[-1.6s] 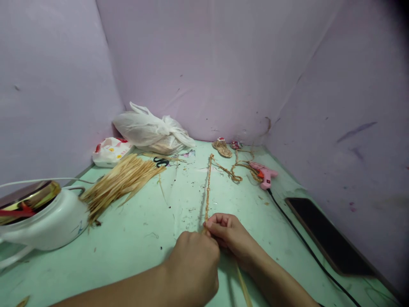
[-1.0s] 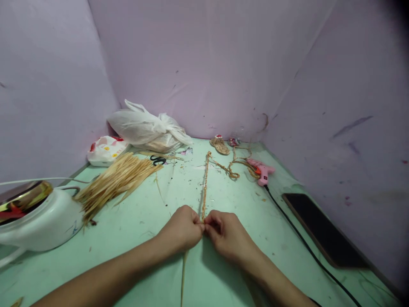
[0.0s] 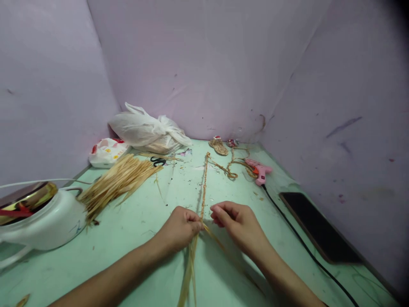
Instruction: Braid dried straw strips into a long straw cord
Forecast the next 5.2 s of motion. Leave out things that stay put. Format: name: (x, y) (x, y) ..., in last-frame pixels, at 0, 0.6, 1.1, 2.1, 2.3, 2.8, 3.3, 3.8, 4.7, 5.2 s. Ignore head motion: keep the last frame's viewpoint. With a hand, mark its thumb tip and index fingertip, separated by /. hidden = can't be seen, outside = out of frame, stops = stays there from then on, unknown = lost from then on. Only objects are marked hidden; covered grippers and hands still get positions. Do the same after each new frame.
left hand: (201, 227)/(200, 236) (195, 230)/(190, 239) (182, 206)/(182, 211) (201, 249)/(204, 242) (209, 243)/(207, 246) (198, 232)/(198, 236) (196, 232)/(197, 237) (200, 231)/(196, 235) (193, 235)/(193, 241) (196, 258)/(198, 252)
right hand: (209, 216)/(207, 224) (202, 225)/(205, 235) (198, 225)/(203, 234) (197, 225)/(199, 235) (198, 224)/(201, 232) (200, 230)/(199, 239) (202, 246)/(204, 258) (204, 260)/(214, 282) (201, 230)/(204, 236) (200, 231)/(200, 231)

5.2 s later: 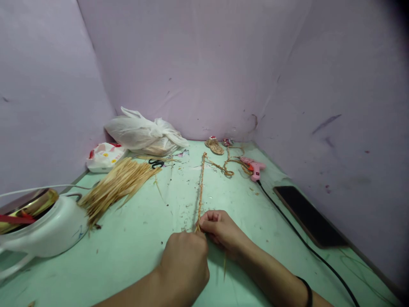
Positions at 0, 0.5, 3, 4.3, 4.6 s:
braided straw cord: (201, 193) (201, 191) (204, 202) (200, 195) (198, 193)
single dried straw strip: hidden hidden (146, 190) (141, 182) (183, 159)
left hand: (199, 253)/(200, 248) (206, 228)/(201, 231) (203, 230)/(207, 232) (200, 235)/(206, 232) (193, 235)/(206, 231)
right hand: (201, 227)/(201, 228) (198, 225)/(202, 226) (152, 167)/(152, 167) (149, 163)/(153, 162) (154, 142)/(158, 147)

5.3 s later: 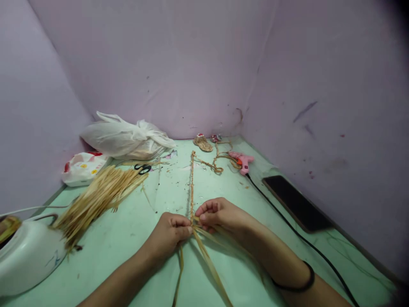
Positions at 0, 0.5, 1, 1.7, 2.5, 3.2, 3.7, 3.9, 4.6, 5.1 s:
single dried straw strip: (227, 247) (229, 246) (225, 244) (226, 254) (228, 267) (234, 268) hidden hidden hidden hidden
left hand: (195, 231)/(187, 240) (196, 230)/(185, 239) (196, 231)/(186, 240) (195, 233)/(189, 243) (189, 235)/(190, 242) (194, 232)/(196, 242) (194, 235)/(189, 243) (196, 241)/(188, 245) (194, 243)/(191, 256) (193, 221)/(193, 222)
right hand: (199, 220)/(200, 216) (203, 229)/(201, 226) (201, 229)/(200, 230) (199, 231)/(200, 230) (199, 233)/(197, 235) (186, 227)/(199, 236) (189, 231)/(199, 234) (189, 230)/(198, 233) (191, 230)/(194, 234) (191, 230)/(197, 233)

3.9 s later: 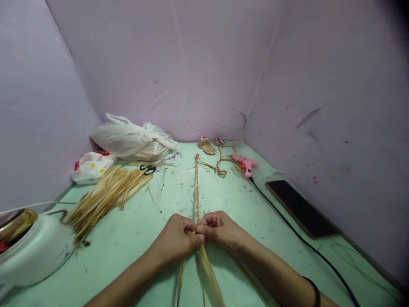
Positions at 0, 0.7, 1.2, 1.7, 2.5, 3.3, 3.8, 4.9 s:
left hand: (201, 240)/(193, 243) (199, 242)/(196, 255) (199, 221)/(197, 222) (203, 231)/(195, 241) (207, 239)/(201, 256) (182, 287)/(182, 294) (200, 223)/(199, 219) (207, 240)/(205, 247)
right hand: (194, 229)/(202, 233) (196, 229)/(199, 234) (197, 229)/(202, 232) (202, 235)/(204, 232) (204, 233)/(207, 229) (208, 234)/(210, 228) (207, 232)/(209, 228) (214, 239)/(216, 251)

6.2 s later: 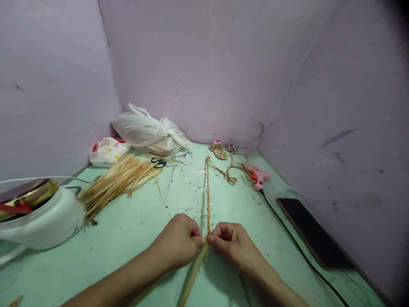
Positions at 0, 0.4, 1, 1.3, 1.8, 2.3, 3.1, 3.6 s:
left hand: (202, 242)/(197, 252) (205, 257)/(204, 261) (209, 242)/(210, 246) (200, 245)/(199, 251) (204, 248)/(202, 256) (207, 249)/(206, 256) (207, 267)/(203, 283) (210, 244)/(210, 250)
right hand: (206, 239)/(214, 244) (203, 237)/(208, 243) (205, 243)/(208, 240) (207, 244)/(209, 248) (214, 260)/(208, 262) (217, 245)/(212, 245) (202, 243)/(204, 251) (204, 245)/(206, 249)

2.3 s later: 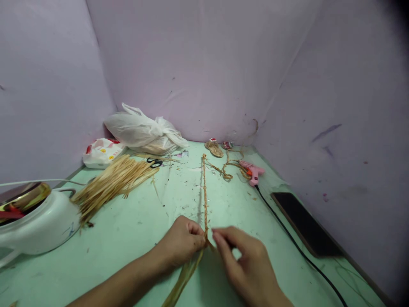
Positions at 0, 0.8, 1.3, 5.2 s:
braided straw cord: (205, 198) (202, 198) (202, 197) (196, 158)
left hand: (203, 246)/(203, 252) (204, 262)/(200, 278) (206, 241)/(206, 247) (166, 123)/(162, 128)
right hand: (213, 241)/(208, 241) (199, 240)/(201, 247) (200, 242)/(203, 246) (203, 165)/(202, 165)

